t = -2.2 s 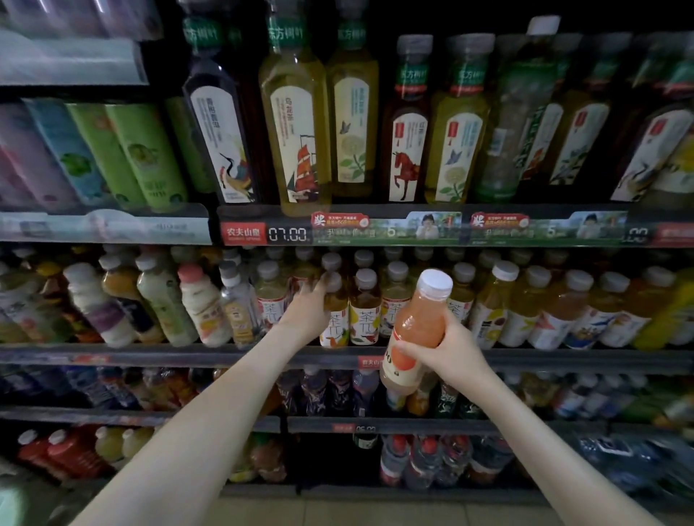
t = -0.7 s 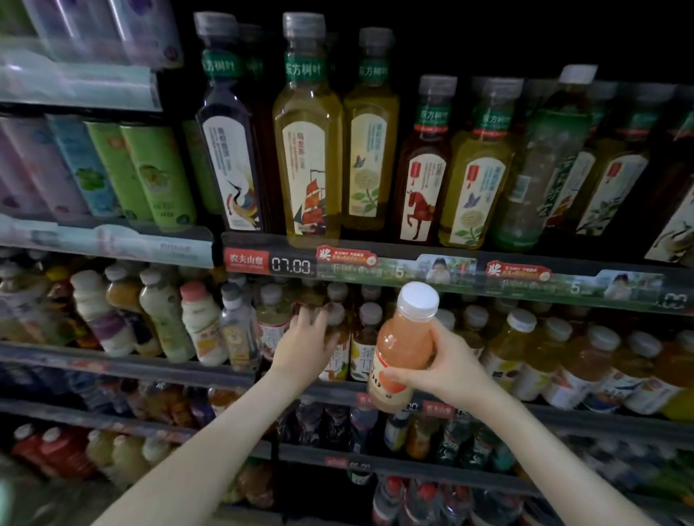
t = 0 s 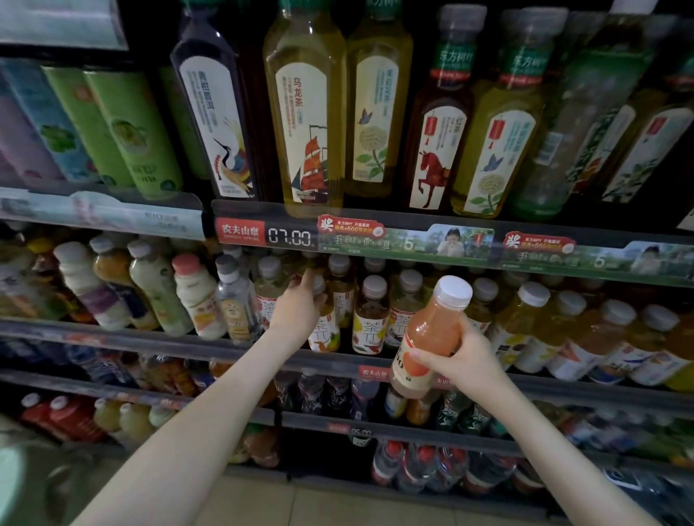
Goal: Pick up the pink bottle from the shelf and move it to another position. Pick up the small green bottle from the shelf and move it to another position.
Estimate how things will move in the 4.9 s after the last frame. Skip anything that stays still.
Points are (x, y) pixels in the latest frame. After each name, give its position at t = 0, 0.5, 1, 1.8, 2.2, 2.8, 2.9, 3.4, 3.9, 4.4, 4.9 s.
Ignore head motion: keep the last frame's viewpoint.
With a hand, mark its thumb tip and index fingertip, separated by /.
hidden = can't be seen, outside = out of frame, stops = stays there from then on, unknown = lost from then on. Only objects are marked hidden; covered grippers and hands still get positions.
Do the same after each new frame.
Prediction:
pink drink bottle with white cap: (429, 338) (414, 339) (517, 387) outside outside outside stops
left hand: (321, 293)/(310, 272) (344, 301)/(332, 268) (514, 447)/(498, 374) outside outside (613, 501)/(598, 467) outside/(683, 436) outside outside outside outside
right hand: (406, 353)/(427, 315) (392, 357)/(412, 316) (497, 409)/(512, 366) outside outside (617, 497)/(619, 477) outside outside outside outside outside

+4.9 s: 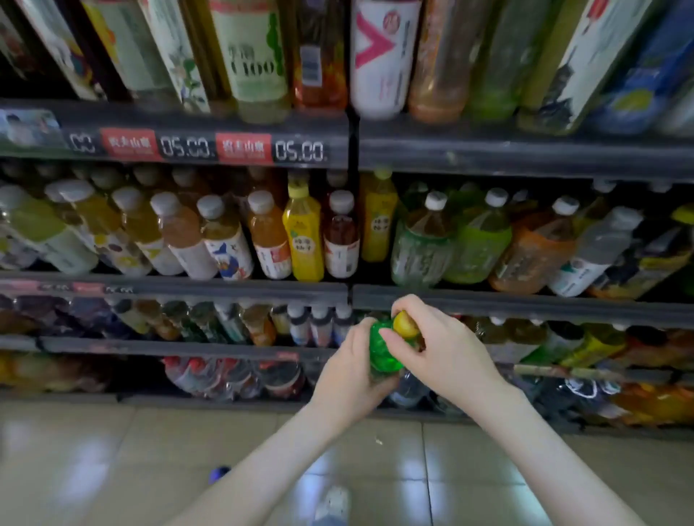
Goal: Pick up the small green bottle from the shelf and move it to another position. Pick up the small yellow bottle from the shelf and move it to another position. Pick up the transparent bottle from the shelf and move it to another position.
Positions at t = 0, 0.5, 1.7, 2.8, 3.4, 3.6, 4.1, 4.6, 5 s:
small green bottle with yellow cap: (389, 343) (340, 460) (329, 481) stops
small yellow bottle with yellow cap: (304, 230) hidden (297, 219) (351, 250) (379, 236) stops
transparent tea bottle with blue whale label: (224, 239) (224, 239) (224, 239) (224, 239) (224, 239) (224, 239) (220, 237) (216, 246) (131, 285)
left hand: (401, 372)/(374, 318) (317, 485)/(310, 454) (276, 233)/(271, 204) (331, 276)/(328, 220) (319, 275)/(321, 226) (277, 265)/(271, 223) (206, 217)/(214, 196) (189, 256)/(193, 216) (101, 330)/(139, 283)
right hand: (380, 332)/(390, 318) (332, 468)/(337, 456) (288, 240)/(298, 187) (338, 265)/(335, 229) (373, 236)/(369, 200) (378, 230)/(371, 181) (226, 261)/(223, 204) (192, 260)/(213, 223) (68, 253)/(109, 232)

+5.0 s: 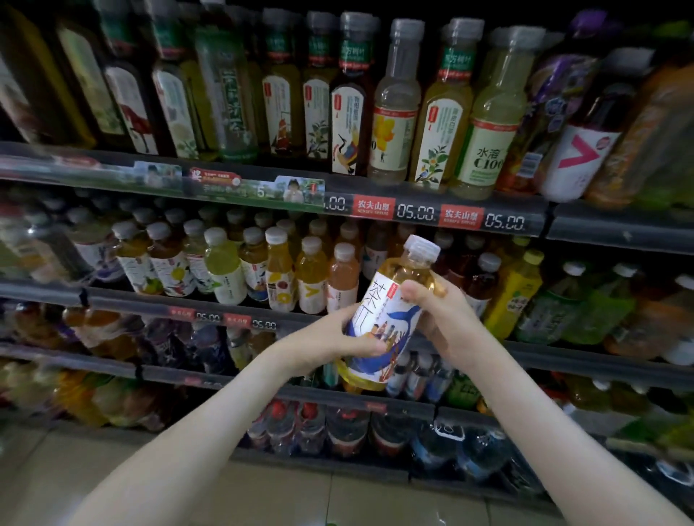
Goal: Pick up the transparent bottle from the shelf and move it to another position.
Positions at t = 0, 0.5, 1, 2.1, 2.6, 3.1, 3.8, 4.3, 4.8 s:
transparent tea bottle with blue whale label: (387, 317) (276, 388) (13, 252) (152, 259) (152, 266) (174, 278) (246, 291) (261, 297) (233, 267)
light green drink bottle with white cap: (224, 268) (224, 268) (224, 268) (224, 268) (224, 268) (224, 268) (224, 268) (220, 276) (142, 260)
left hand: (387, 349)/(393, 315) (293, 457)/(268, 395) outside/(9, 225) (98, 244)/(109, 218) (141, 233)/(145, 209) (118, 233)/(123, 223) (200, 256)/(211, 230) (219, 253)/(217, 234) (135, 220)/(118, 225)
right hand: (393, 287)/(391, 274) (261, 420)/(283, 375) outside/(48, 237) (135, 264)/(168, 247) (134, 272)/(169, 259) (154, 279)/(195, 271) (225, 293)/(264, 283) (240, 302)/(280, 284) (211, 273)/(245, 260)

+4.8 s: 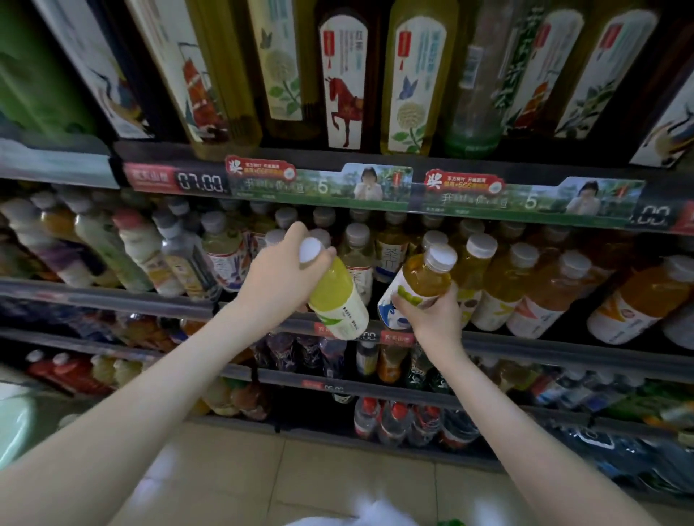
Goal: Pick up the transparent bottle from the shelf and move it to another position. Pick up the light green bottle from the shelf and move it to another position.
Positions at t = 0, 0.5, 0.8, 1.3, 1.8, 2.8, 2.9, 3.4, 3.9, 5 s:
transparent tea bottle with blue whale label: (415, 287) (392, 277) stops
light green drink bottle with white cap: (333, 293) (286, 300) (296, 322) (295, 319) (324, 321) outside outside outside (664, 360) (587, 322)
yellow juice bottle with white cap: (470, 277) (470, 277) (470, 277) (470, 277) (470, 277) (470, 277) (470, 277) (470, 277) (469, 285) (484, 320)
left hand: (332, 246)/(309, 252) (293, 265)/(269, 260) (303, 286)/(282, 286) (308, 285)/(286, 282) (338, 274)/(315, 277) outside outside outside/(689, 398) (489, 283)/(484, 237) (496, 273)/(469, 287)
right hand: (391, 296)/(428, 277) (365, 283)/(414, 275) (371, 296)/(417, 273) (403, 295)/(386, 257) (308, 348)/(330, 283) outside outside outside (657, 361)/(687, 321) (595, 328)/(601, 292)

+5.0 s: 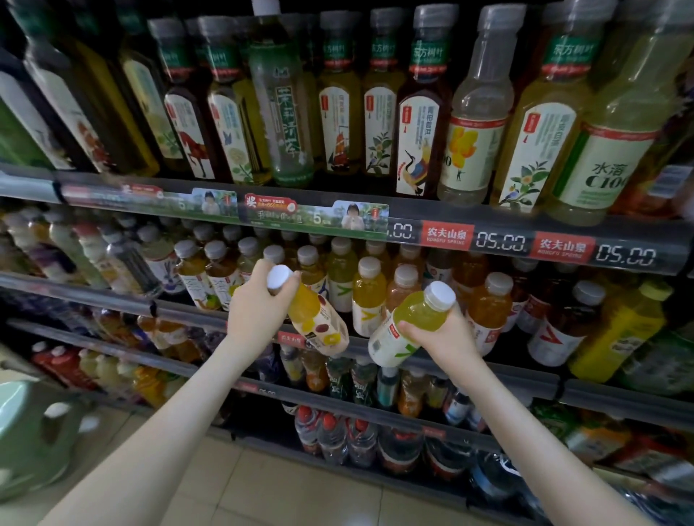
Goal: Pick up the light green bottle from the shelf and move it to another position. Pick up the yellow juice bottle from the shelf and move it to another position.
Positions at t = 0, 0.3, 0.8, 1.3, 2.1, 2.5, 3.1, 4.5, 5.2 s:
light green drink bottle with white cap: (410, 324) (358, 311) (337, 308) (332, 298) (341, 291) (341, 291) (341, 291) hidden hidden
yellow juice bottle with white cap: (310, 313) (271, 338) (246, 362) (261, 373) (227, 356) (220, 365) (321, 367) hidden outside
left hand: (295, 271)/(277, 282) (258, 289)/(245, 294) (244, 323)/(224, 332) (256, 338)/(238, 341) (221, 320)/(208, 325) (209, 332)/(202, 336) (324, 330)/(306, 326) unknown
right hand: (397, 325)/(420, 299) (340, 320)/(363, 287) (319, 320)/(342, 283) (326, 301)/(332, 260) (315, 279)/(296, 243) (285, 304)/(262, 253) (311, 410)/(318, 333) unknown

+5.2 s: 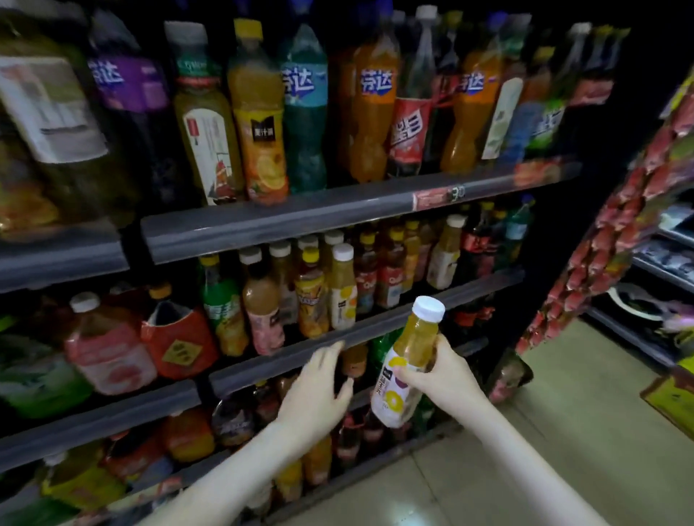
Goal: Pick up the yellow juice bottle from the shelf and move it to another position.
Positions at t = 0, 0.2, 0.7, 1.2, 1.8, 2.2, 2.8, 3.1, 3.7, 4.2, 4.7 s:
yellow juice bottle with white cap: (406, 363) (406, 320) (391, 289) (384, 287) (367, 293) (331, 305) (318, 298) (316, 290) (319, 291) (323, 288) (325, 280)
iced tea bottle with yellow cap: (311, 294) (311, 294) (316, 291) (306, 307) (282, 319) (255, 344) (267, 344) (274, 344) (281, 337) (283, 336) (244, 356)
left hand: (354, 373)/(342, 332) (338, 317)/(323, 281) (327, 274)/(303, 255) (334, 301)/(293, 282) (304, 314)/(268, 297) (269, 336)/(237, 319) (280, 330)/(243, 318) (288, 325)/(248, 315) (298, 320)/(262, 307) (298, 318)/(262, 305) (263, 331)/(224, 328)
right hand: (394, 369)/(412, 348) (393, 330)/(408, 307) (381, 301)/(387, 276) (371, 303)/(380, 284) (352, 302)/(369, 286) (319, 326)/(328, 296) (311, 307)/(324, 278) (315, 284)/(310, 245) (334, 293)/(309, 276) (319, 308)/(306, 291) (275, 372)/(247, 330)

